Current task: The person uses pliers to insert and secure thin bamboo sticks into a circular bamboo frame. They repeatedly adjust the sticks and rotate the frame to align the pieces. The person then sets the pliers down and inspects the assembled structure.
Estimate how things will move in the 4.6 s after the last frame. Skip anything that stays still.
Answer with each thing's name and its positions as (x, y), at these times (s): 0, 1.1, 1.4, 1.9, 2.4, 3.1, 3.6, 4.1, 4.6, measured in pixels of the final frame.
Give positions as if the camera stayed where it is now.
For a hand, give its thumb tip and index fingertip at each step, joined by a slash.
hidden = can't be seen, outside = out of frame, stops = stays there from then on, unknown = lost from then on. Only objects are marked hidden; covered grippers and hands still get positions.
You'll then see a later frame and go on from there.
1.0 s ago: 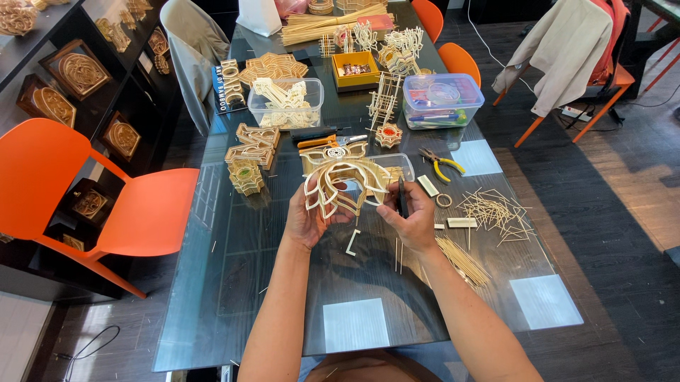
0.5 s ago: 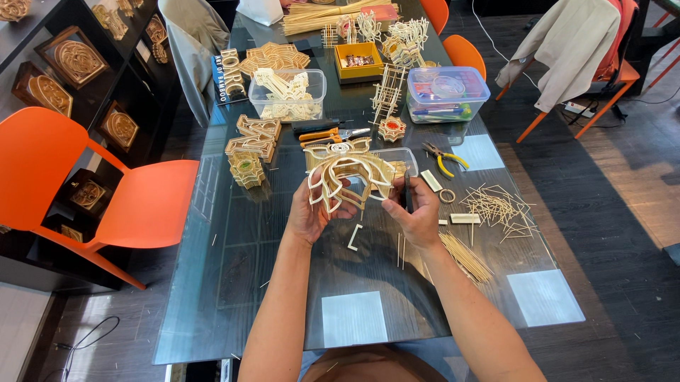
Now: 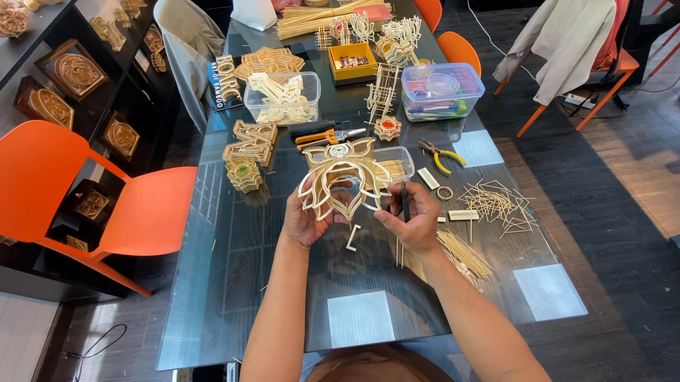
ornate circular bamboo frame: (342, 179) (329, 161) (343, 164) (359, 168) (368, 169) stops
slim black pliers tool: (405, 201) (423, 184) (411, 194) (403, 192) (406, 186) stops
left hand: (309, 171)/(346, 177) (328, 178)/(314, 159) (354, 190)/(336, 166) (366, 193)/(345, 170) (374, 201)/(351, 165) (371, 198)/(356, 166) stops
right hand: (374, 214)/(392, 189) (406, 179)/(407, 175) (382, 191)/(393, 186) (379, 194)/(388, 189) (382, 190)/(391, 184) stops

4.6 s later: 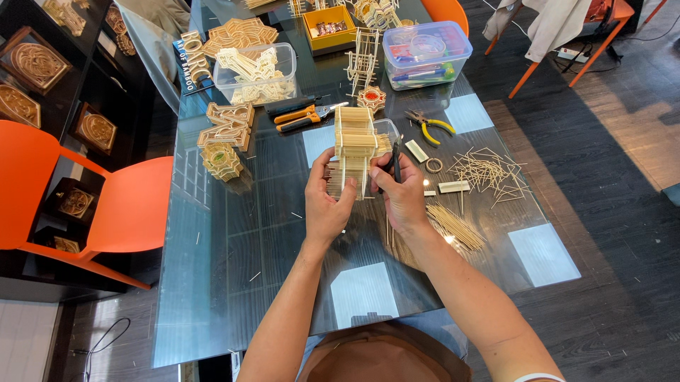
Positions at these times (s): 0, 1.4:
ornate circular bamboo frame: (354, 150) (320, 154)
slim black pliers tool: (396, 163) (386, 217)
left hand: (352, 179)/(336, 148) (304, 166)/(302, 158)
right hand: (369, 170)/(380, 162) (370, 222)/(376, 204)

